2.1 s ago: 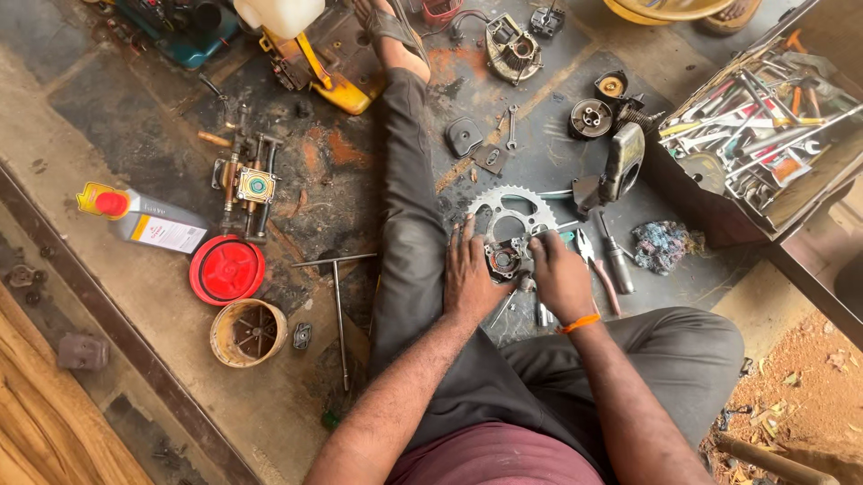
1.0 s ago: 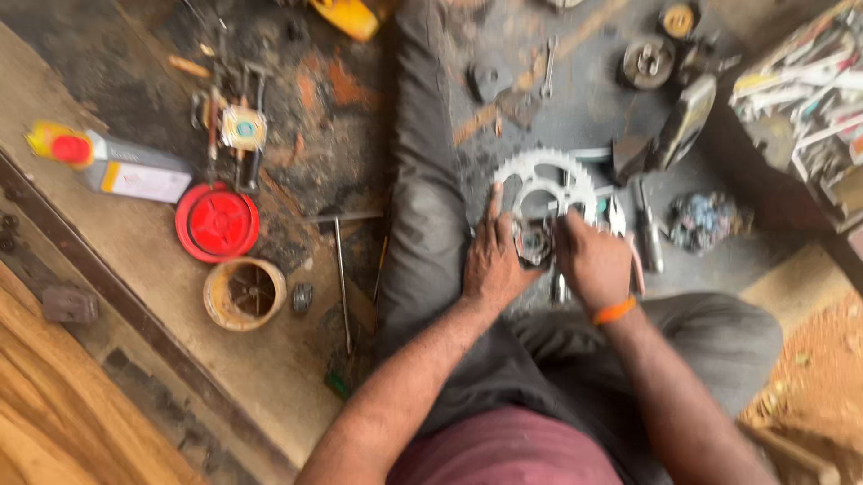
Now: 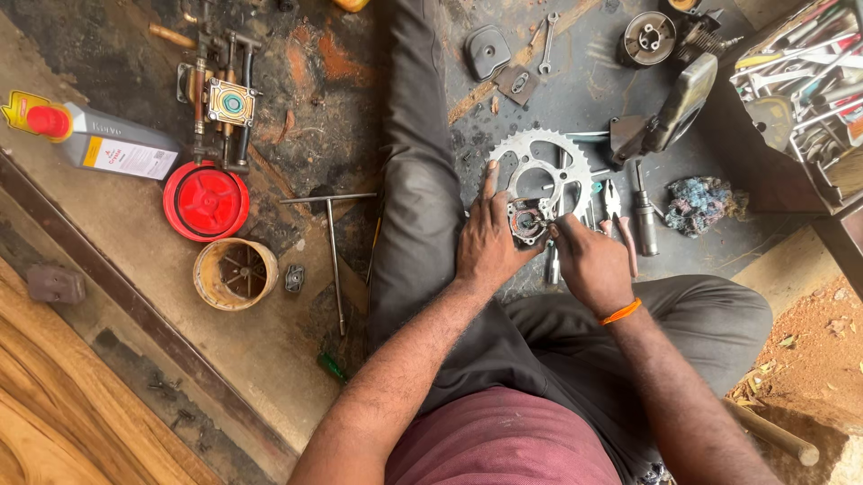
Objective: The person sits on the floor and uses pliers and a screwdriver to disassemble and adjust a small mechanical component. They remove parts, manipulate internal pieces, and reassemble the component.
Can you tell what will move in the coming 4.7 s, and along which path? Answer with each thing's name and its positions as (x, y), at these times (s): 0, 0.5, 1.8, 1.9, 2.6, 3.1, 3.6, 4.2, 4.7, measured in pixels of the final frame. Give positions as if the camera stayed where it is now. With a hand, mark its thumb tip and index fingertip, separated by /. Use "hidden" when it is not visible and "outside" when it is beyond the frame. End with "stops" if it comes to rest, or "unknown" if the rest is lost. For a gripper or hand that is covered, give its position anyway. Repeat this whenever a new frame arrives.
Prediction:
small metal crankcase housing: (527, 221) (524, 225) (526, 218) (529, 219) (524, 222) (524, 222) (528, 217) (564, 281) (605, 342)
small green-handled screwdriver: (553, 232) (548, 230) (617, 242) (618, 243) (627, 247) (602, 226) (603, 256) (605, 310) (645, 378)
left hand: (543, 247)/(505, 192) (544, 242)/(504, 192) (551, 228)/(532, 219) (551, 227)/(534, 223) (427, 186)/(384, 149) (518, 259)/(540, 173) (528, 251)/(531, 186) (597, 322)/(560, 247) (644, 399)/(602, 303)
right hand: (553, 233)/(562, 235) (548, 229)/(559, 232) (598, 233)/(616, 234) (601, 233)/(617, 234) (611, 238)/(614, 244) (601, 237)/(593, 243) (562, 223)/(564, 219) (614, 287)/(586, 287) (658, 354)/(627, 355)

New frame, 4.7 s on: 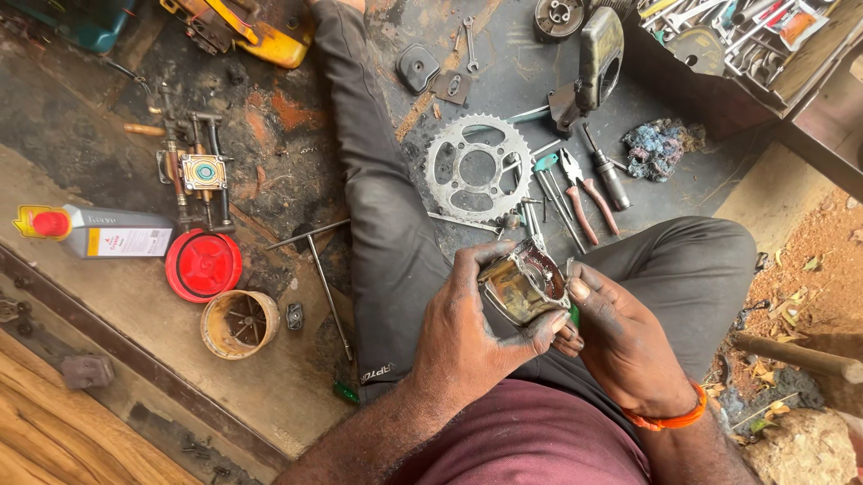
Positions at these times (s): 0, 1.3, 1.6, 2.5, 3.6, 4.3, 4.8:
small metal crankcase housing: (523, 284) (511, 306) (489, 242) (482, 204) stops
left hand: (560, 324)/(505, 249) (536, 361)/(498, 264) (514, 287)/(478, 209) (494, 225)/(467, 173) stops
right hand: (577, 284)/(555, 293) (570, 320)/(557, 331) (530, 247)/(525, 264) (497, 190)/(498, 186) (498, 201)/(506, 201) (507, 192)/(514, 193) (494, 198)/(503, 200)

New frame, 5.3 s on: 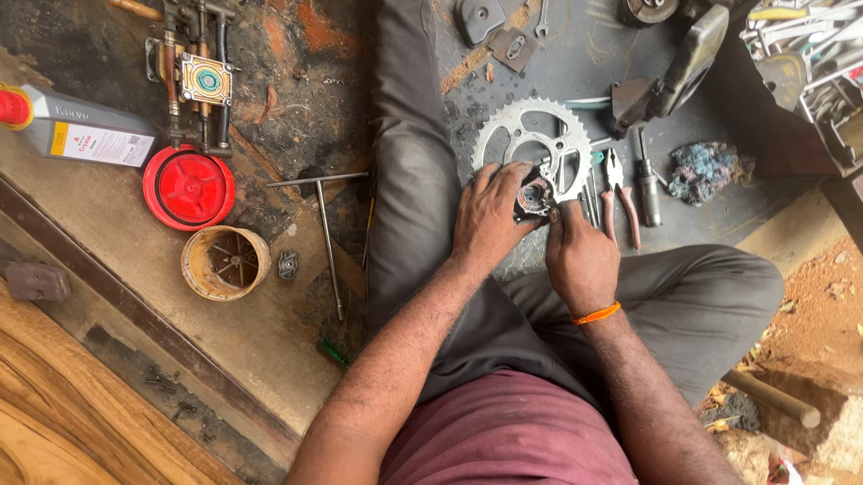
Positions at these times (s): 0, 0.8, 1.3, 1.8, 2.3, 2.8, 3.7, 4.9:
small metal crankcase housing: (534, 197) (525, 196) (523, 195) (519, 188) (523, 176) (543, 181) stops
small green-handled screwdriver: hidden hidden hidden hidden (618, 200) (576, 191) (572, 184) (566, 180)
left hand: (540, 224)/(526, 167) (532, 226)/(530, 153) (539, 223)/(521, 153) (534, 219)/(516, 149) (553, 207)/(516, 138) (553, 210)/(531, 139) (560, 212)/(539, 150) (557, 215)/(538, 151)
right hand: (553, 217)/(560, 214) (546, 205)/(559, 204) (550, 211)/(559, 212) (649, 201)/(639, 208) (612, 206)/(607, 210) (585, 191)/(588, 191) (575, 189)/(582, 187) (565, 190)/(577, 187)

